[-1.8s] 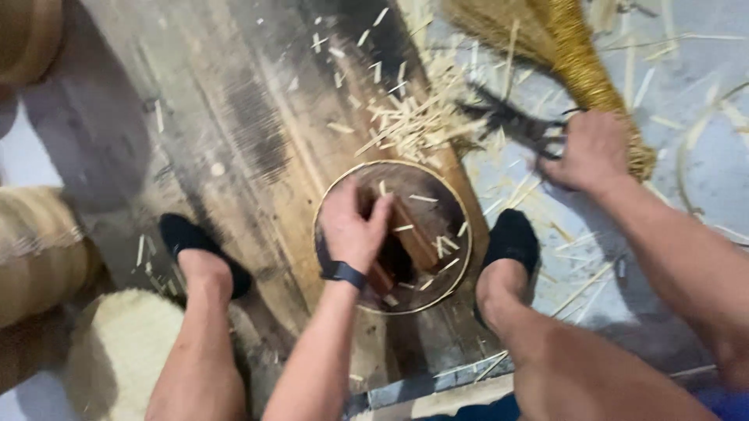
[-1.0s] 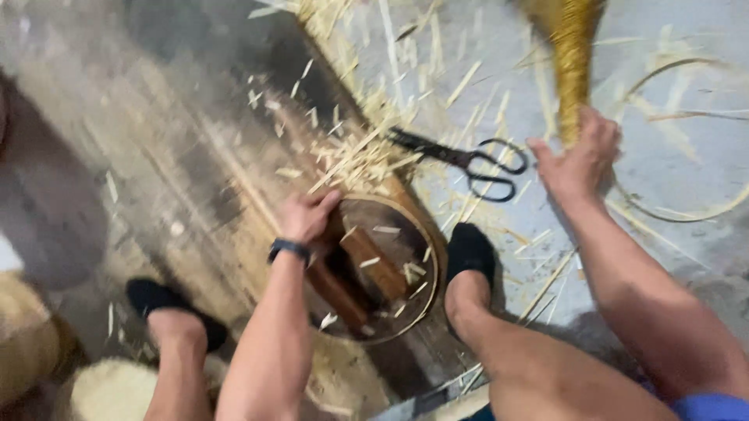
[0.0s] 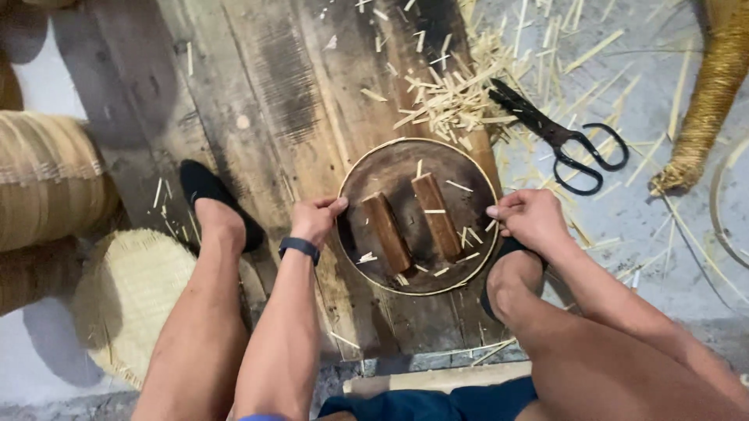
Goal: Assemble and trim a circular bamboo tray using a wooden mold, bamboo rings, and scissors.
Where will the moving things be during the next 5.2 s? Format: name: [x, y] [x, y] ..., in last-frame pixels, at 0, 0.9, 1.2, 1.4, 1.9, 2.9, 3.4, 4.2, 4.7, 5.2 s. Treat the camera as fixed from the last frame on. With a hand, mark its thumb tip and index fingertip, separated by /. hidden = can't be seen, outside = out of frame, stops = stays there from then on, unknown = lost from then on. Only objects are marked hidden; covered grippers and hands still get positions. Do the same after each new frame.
round dark wooden mold with two handles: [418, 216] [420, 207] [423, 163] [418, 162] [409, 150] [520, 194] [527, 188] [373, 214] [417, 181] [209, 341]
rimmed round bamboo tray: [418, 218] [422, 207] [426, 164] [421, 162] [392, 133] [355, 188] outside stops
round woven bamboo mat: [135, 304] [135, 304] [135, 304] [135, 304] [135, 304] [135, 304] [135, 304] [135, 304] [90, 355] outside
left hand: [343, 201]/[339, 200] [364, 248]/[364, 247] [407, 240]/[407, 239] [404, 243]/[404, 237] [356, 223]/[337, 200] [302, 240]/[309, 237] [315, 94]/[324, 105] [186, 245]/[175, 231] [193, 325]/[185, 320] [18, 294]/[42, 284]
right hand: [490, 211]/[500, 213] [500, 191]/[502, 192] [502, 190]/[503, 190] [501, 193]/[502, 190] [400, 172]/[408, 150] [568, 194]/[539, 173] [578, 197]/[554, 174] [496, 204]/[494, 221] [533, 174]/[529, 184] [490, 189]/[510, 92]

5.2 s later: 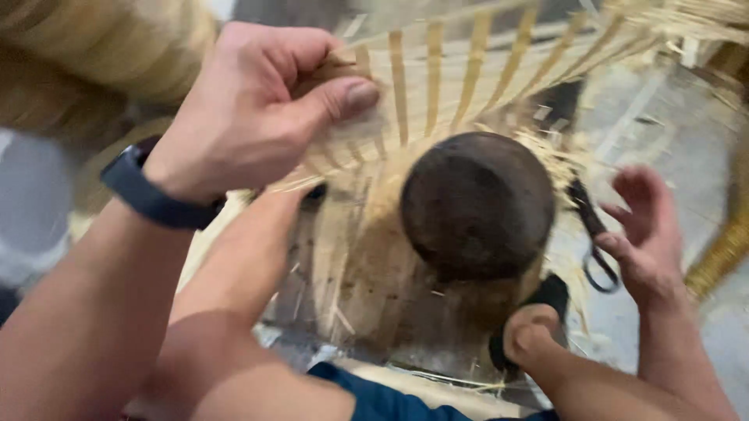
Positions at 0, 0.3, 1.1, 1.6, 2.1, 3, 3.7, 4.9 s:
round woven bamboo mat: [468, 82] [488, 191] [489, 204] [488, 206] [487, 209] [482, 193] stops
thin bamboo ring: outside outside outside outside outside outside [537, 375] [496, 157]
left hand: [366, 88]/[359, 94] [466, 106]/[463, 100] [409, 198]/[403, 185] [407, 198]/[403, 188] [407, 201]/[397, 188] [611, 234]/[646, 191] [500, 202]/[493, 270] [386, 125]/[400, 140]
right hand: [599, 232]/[636, 175] [585, 230]/[585, 215] [554, 243]/[558, 236] [563, 242]/[565, 240] [558, 244]/[563, 249] outside [526, 285]/[546, 273] [616, 190]/[626, 160]

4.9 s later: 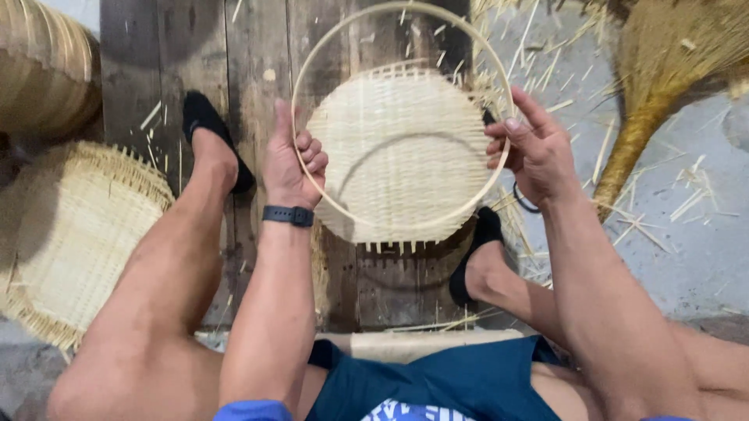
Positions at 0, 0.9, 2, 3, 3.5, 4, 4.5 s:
round woven bamboo mat: [398, 156] [398, 156] [398, 156] [406, 134] [409, 136] [415, 152] [407, 143]
thin bamboo ring: [401, 117] [401, 147] [405, 148] [411, 137] [409, 142] [414, 157] [405, 148]
left hand: [278, 106]/[299, 118] [325, 151]/[319, 144] [331, 154]/[325, 151] [394, 72]/[388, 62] [398, 68]/[397, 69] [380, 73]/[376, 95] [344, 89]/[338, 106]
right hand: [510, 121]/[512, 92] [471, 142]/[479, 135] [476, 143]/[482, 138] [380, 226]/[383, 172] [415, 100]/[415, 77] [457, 78]/[451, 82] [370, 220]/[360, 190]

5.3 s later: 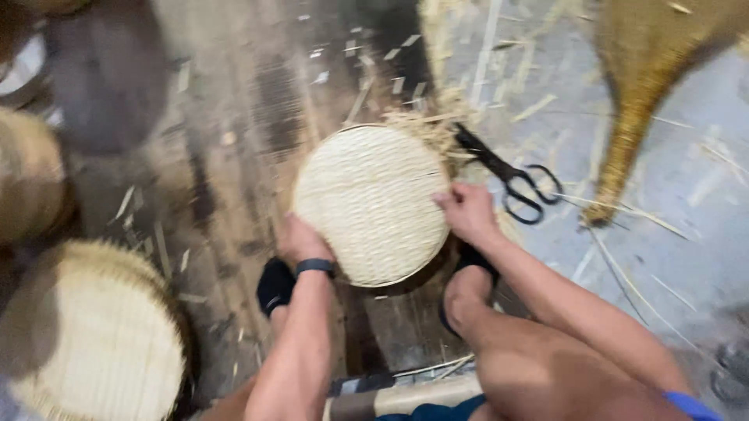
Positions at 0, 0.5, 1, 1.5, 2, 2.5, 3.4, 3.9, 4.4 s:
round dark wooden mold with two handles: hidden [396, 187] [383, 200] [386, 212] [387, 211] [382, 211] [385, 206] [384, 211] [376, 216]
black scissors: [507, 172] [507, 172] [507, 172] [507, 172] [500, 167] [486, 171] [482, 157] [473, 157] [485, 154]
round woven bamboo mat: [371, 206] [395, 191] [383, 204] [387, 217] [387, 214] [382, 211] [385, 206] [384, 211] [375, 216]
left hand: [290, 213]/[303, 216] [257, 180]/[280, 177] [377, 209]/[323, 195] [369, 213]/[324, 189] [345, 171]/[319, 159] [414, 210]/[376, 171] [402, 238]/[409, 188] [390, 246]/[416, 208] [400, 198]/[345, 210]
right hand: [436, 198]/[447, 202] [499, 148]/[466, 150] [395, 193]/[398, 147] [413, 200]/[416, 165] [516, 202]/[529, 179] [491, 193]/[518, 173] [495, 163]/[513, 160] [485, 165]/[508, 160] [501, 161]/[521, 155]

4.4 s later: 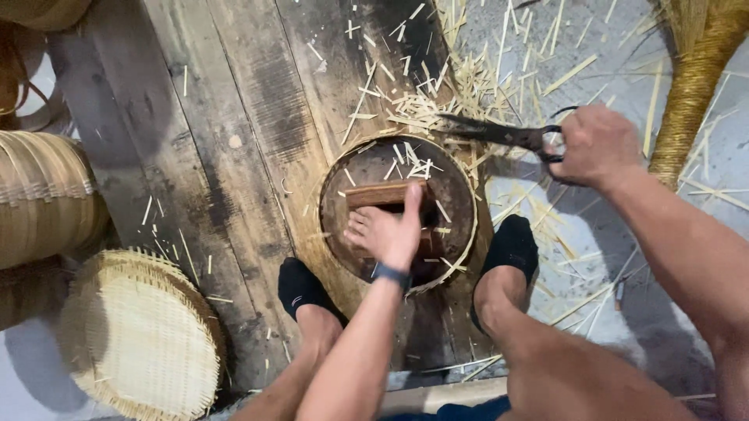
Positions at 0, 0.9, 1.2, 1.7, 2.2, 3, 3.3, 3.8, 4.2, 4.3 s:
round dark wooden mold with two handles: [398, 213] [394, 206] [396, 206] [395, 207] [391, 211] [380, 210] [386, 206] stops
black scissors: [527, 138] [491, 144] [457, 134] [463, 136] [457, 141] [506, 136] [455, 139] [456, 142] [459, 142] [451, 141]
round woven bamboo mat: [398, 213] [394, 206] [396, 206] [395, 207] [391, 211] [380, 210] [386, 206] stops
left hand: [423, 194]/[366, 205] [433, 206]/[368, 184] [434, 212]/[377, 181] [426, 234]/[390, 180] [410, 244]/[402, 192] [404, 235]/[360, 204] [395, 165]/[334, 208] [417, 183]/[343, 181] [429, 201]/[358, 173] [429, 203]/[360, 173]
right hand: [546, 146]/[573, 138] [511, 148]/[530, 152] [487, 144]/[509, 137] [497, 146]/[519, 134] [483, 150]/[508, 140] [532, 148]/[554, 148] [488, 146]/[510, 134] [489, 158]/[514, 144] [486, 151]/[512, 142] [483, 153]/[507, 140]

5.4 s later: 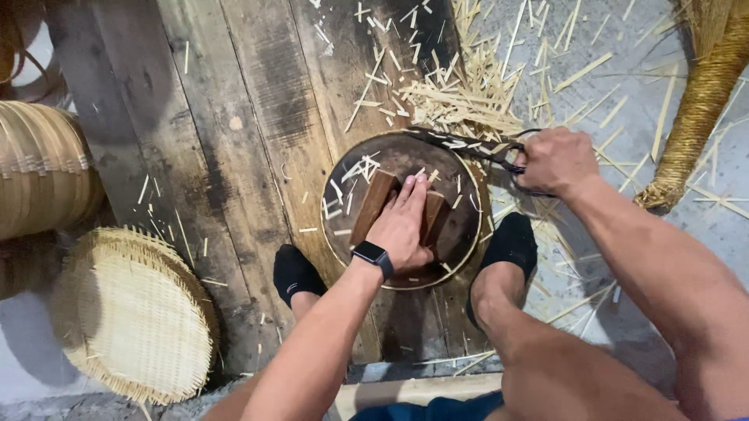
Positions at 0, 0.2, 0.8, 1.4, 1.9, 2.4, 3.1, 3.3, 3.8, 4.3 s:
round dark wooden mold with two handles: [401, 210] [399, 211] [402, 207] [398, 214] [403, 214] [403, 214] [403, 211] [409, 205] [413, 177] [416, 191]
black scissors: [491, 151] [511, 157] [524, 145] [497, 143] [578, 126] stops
round woven bamboo mat: [401, 210] [399, 211] [402, 207] [398, 214] [403, 214] [403, 214] [403, 211] [409, 205] [413, 177] [416, 191]
left hand: [428, 255]/[418, 177] [424, 255]/[420, 179] [404, 255]/[432, 231] [408, 258]/[425, 227] [449, 134]/[433, 131] [446, 145]/[423, 133] [334, 186]/[329, 188] [334, 204]/[329, 207] [372, 236]/[372, 242] [376, 239]/[378, 251]
right hand: [518, 165]/[540, 167] [525, 176]/[546, 176] [540, 172]/[565, 166] [530, 153]/[546, 154] [491, 207]/[498, 204] [479, 209]/[486, 211] [477, 219]/[484, 219] [481, 219]/[490, 219] [495, 196]/[500, 196] [439, 229]/[450, 184]

